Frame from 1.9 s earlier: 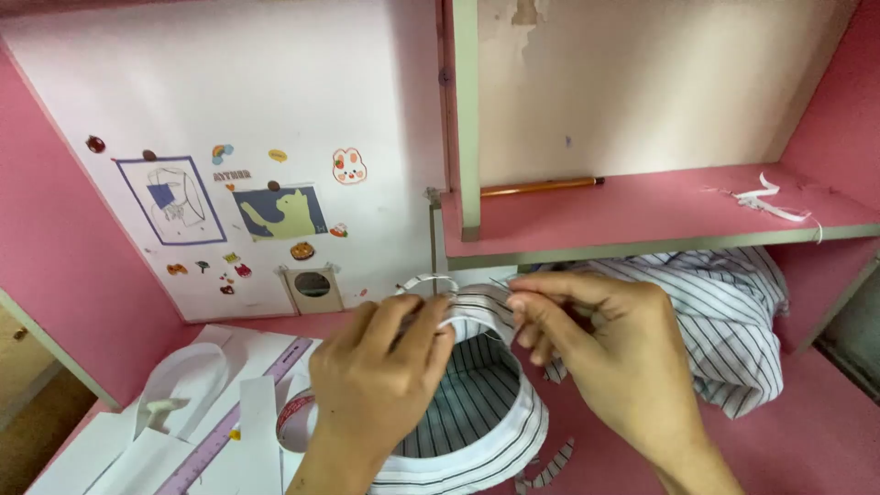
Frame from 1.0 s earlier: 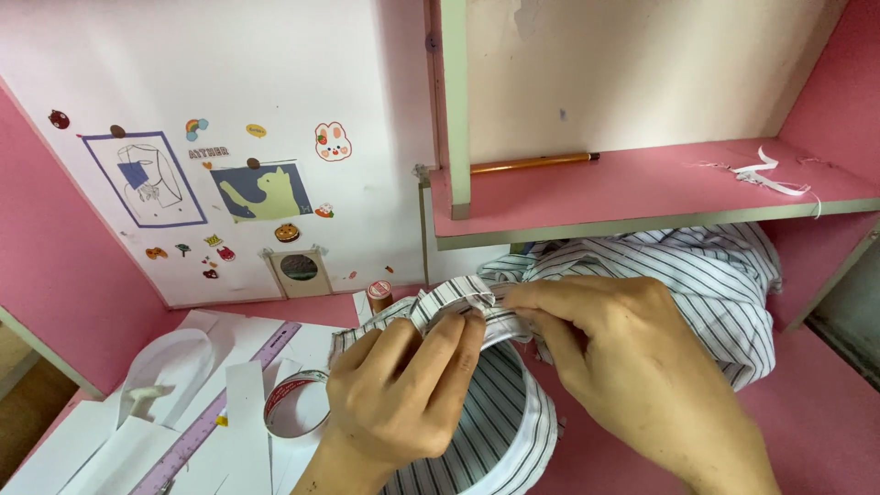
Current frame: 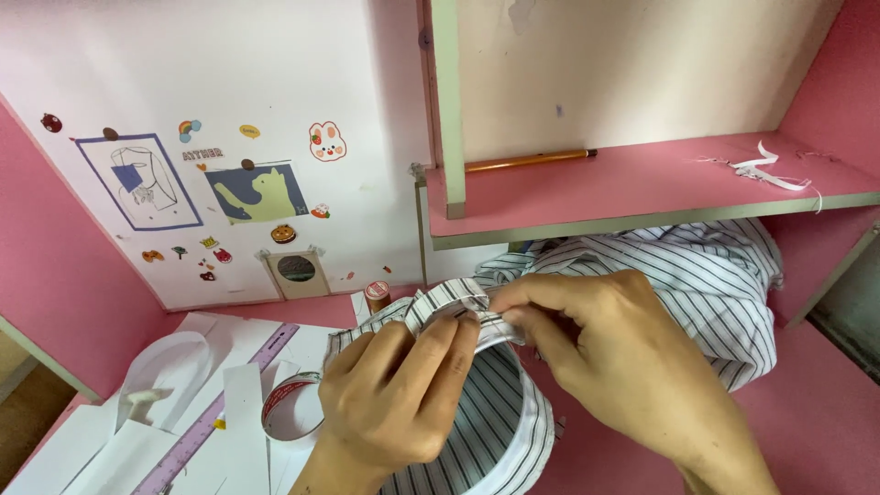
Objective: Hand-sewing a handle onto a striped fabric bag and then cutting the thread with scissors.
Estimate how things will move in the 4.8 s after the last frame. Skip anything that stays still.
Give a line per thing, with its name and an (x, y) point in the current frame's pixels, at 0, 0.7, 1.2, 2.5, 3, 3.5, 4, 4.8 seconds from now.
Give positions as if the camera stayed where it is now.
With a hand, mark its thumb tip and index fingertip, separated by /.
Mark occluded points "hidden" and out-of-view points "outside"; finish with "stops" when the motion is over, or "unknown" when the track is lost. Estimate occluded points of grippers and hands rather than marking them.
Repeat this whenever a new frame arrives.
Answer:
striped fabric bag with handles: (467, 396) (465, 394) (465, 395) (466, 395) (474, 397) (488, 413) (494, 431) (482, 432)
sewing needle with thread: (487, 308) (502, 297) (487, 302) (486, 310) (492, 316) (501, 308) (515, 355) (505, 333)
left hand: (459, 329)/(463, 323) (452, 324)/(457, 322) (457, 319)/(457, 326) (457, 316)/(461, 326) (473, 332)/(472, 328) (483, 354)/(486, 365) (494, 377)/(505, 380) (458, 361)/(480, 373)
right hand: (516, 315)/(490, 312) (512, 316)/(498, 302) (522, 321)/(486, 298) (538, 331)/(482, 301) (500, 327)/(504, 303) (497, 311)/(497, 335) (522, 367)/(509, 370) (504, 312)/(503, 325)

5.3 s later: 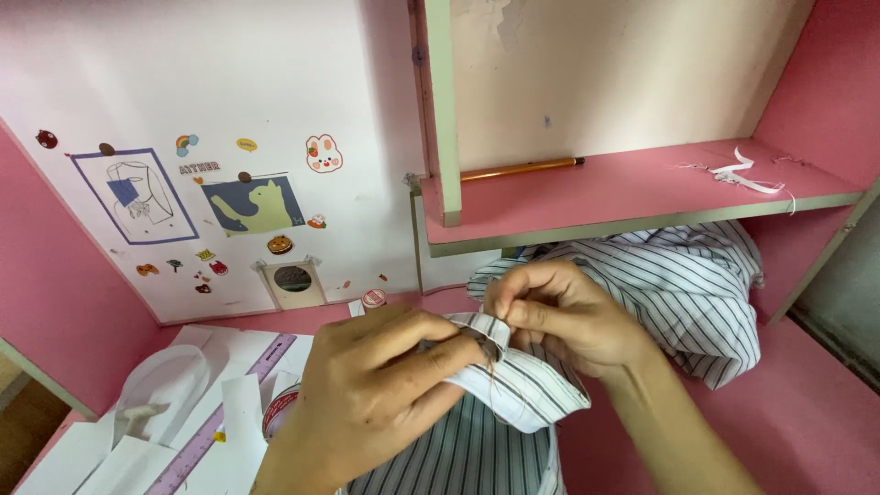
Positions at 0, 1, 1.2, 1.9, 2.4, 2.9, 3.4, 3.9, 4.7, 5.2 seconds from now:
striped fabric bag with handles: (474, 412) (468, 399) (469, 399) (476, 398) (466, 397) (458, 397) (460, 399) (461, 399) (457, 394) (462, 399)
sewing needle with thread: (496, 337) (470, 339) (479, 342) (477, 331) (476, 317) (498, 300) (506, 313) (503, 340) (514, 343) (532, 336)
left hand: (451, 340)/(471, 354) (439, 321)/(457, 316) (433, 320)/(460, 328) (467, 324)/(467, 327) (438, 316)/(454, 321) (427, 307)/(450, 315) (420, 310)/(446, 317) (427, 312)/(450, 320) (426, 310)/(450, 315) (421, 316)/(454, 323)
right hand: (503, 314)/(498, 316) (460, 332)/(438, 301) (485, 289)/(457, 315) (484, 345)/(467, 325) (494, 315)/(484, 306) (527, 289)/(524, 301) (522, 289)/(517, 305) (505, 314)/(508, 328) (514, 336)/(477, 307) (542, 321)/(515, 337)

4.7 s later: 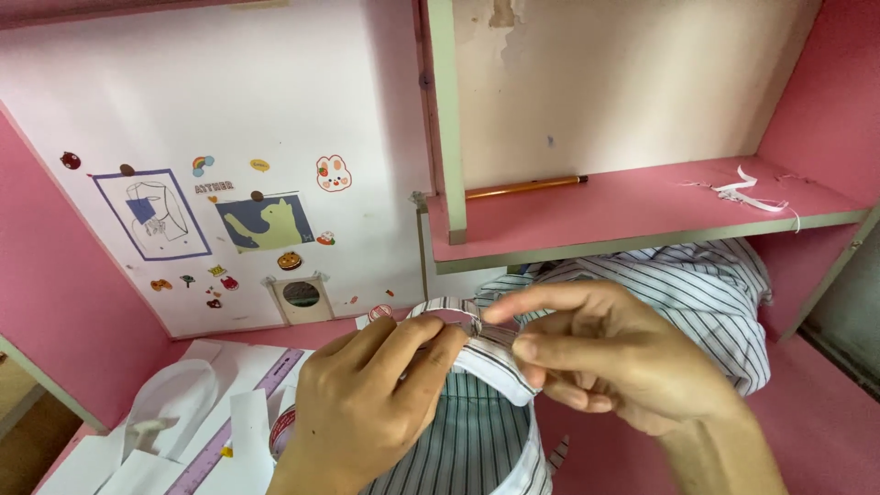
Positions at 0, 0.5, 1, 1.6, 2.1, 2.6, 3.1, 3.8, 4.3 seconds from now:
striped fabric bag with handles: (461, 410) (465, 415) (477, 416) (483, 417) (492, 412) (497, 416) (487, 407) (462, 396) (493, 406)
sewing needle with thread: (517, 360) (535, 353) (538, 308) (551, 284) (581, 260) (605, 247) (580, 266) (581, 252) (578, 266)
left hand: (431, 327)/(454, 332) (426, 333)/(458, 340) (444, 334)/(468, 350) (445, 345)/(475, 353) (462, 343)/(481, 356) (471, 347)/(487, 363) (441, 340)/(476, 339) (435, 336)/(456, 327) (472, 342)/(479, 349)
right hand: (517, 353)/(481, 324) (544, 338)/(518, 354) (541, 296)/(529, 305) (551, 285)/(535, 292) (594, 266)/(568, 261) (609, 260)/(592, 273) (600, 293)/(606, 279) (597, 269)/(595, 261) (606, 312)/(603, 288)

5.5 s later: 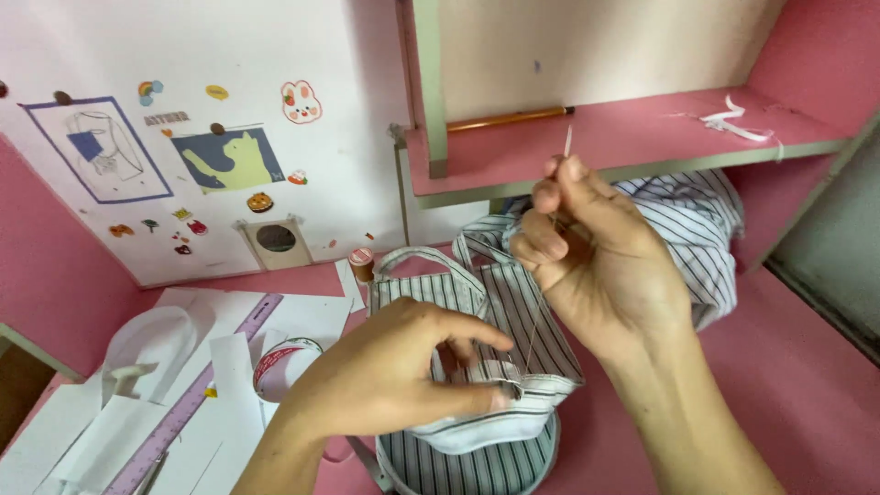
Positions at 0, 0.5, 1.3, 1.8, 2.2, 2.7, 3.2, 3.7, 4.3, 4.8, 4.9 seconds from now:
striped fabric bag with handles: (474, 364) (482, 399) (497, 401) (497, 401) (497, 401) (497, 401) (497, 401) (529, 404) (520, 401) (516, 404) (513, 402)
sewing needle with thread: (568, 144) (626, 374) (614, 452) (622, 466) (640, 470) outside outside outside (691, 469) (658, 445) (655, 445)
left hand: (507, 404)/(514, 351) (571, 364)/(492, 390) (665, 463)/(661, 483) (653, 465)/(659, 476) outside outside outside (621, 451)/(601, 470) (612, 436)/(608, 438) (612, 433)/(611, 449) (609, 433)/(612, 441)
right hand: (565, 169)/(553, 173) (650, 384)/(617, 367) (619, 458)/(617, 467) (632, 457)/(608, 469) (669, 446)/(658, 463) outside outside outside outside/(698, 491) (680, 473)/(672, 463) (682, 472)/(680, 490)

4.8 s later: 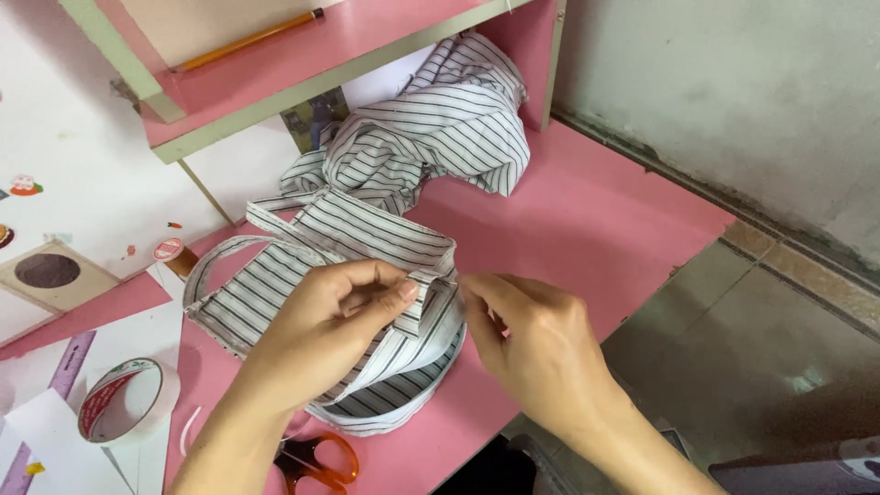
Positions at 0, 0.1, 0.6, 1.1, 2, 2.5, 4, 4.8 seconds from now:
sewing needle with thread: (450, 282) (447, 283) (452, 289) (456, 290) (449, 298) (450, 299) (460, 328) (458, 320)
left hand: (414, 291)/(423, 305) (412, 292)/(424, 299) (419, 291)/(427, 310) (422, 295)/(426, 313) (429, 307)/(434, 327) (428, 305)/(430, 326) (435, 354)/(446, 351) (421, 339)/(441, 263)
right hand: (472, 295)/(463, 290) (473, 294)/(472, 308) (490, 302)/(473, 305) (492, 307)/(476, 312) (472, 320)/(462, 299) (481, 313)/(466, 306) (466, 340)/(460, 343) (460, 330)/(448, 333)

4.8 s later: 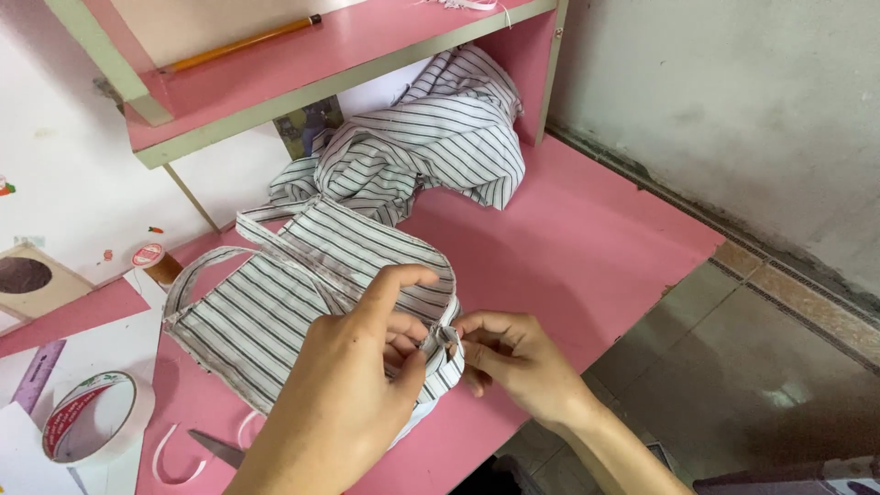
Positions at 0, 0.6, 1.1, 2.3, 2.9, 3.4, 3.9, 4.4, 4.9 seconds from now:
striped fabric bag with handles: (319, 316) (318, 316) (321, 317) (337, 309) (347, 306) (346, 306) (340, 311) stops
sewing needle with thread: (455, 338) (448, 335) (448, 337) (460, 348) (463, 346) (464, 347) stops
left hand: (417, 359)/(440, 280) (422, 337)/(434, 299) (420, 334)/(418, 344) (433, 334)/(432, 346) (430, 328)/(425, 346) (430, 325)/(427, 344) (433, 325)/(427, 349) (429, 328)/(428, 342) (434, 326)/(434, 342)
right hand: (456, 348)/(444, 351) (453, 345)/(445, 344) (453, 344)/(442, 336) (464, 360)/(462, 343) (466, 354)/(478, 344) (467, 356)/(484, 350) (467, 359)/(484, 351) (468, 358)/(486, 356) (470, 356)/(478, 351)

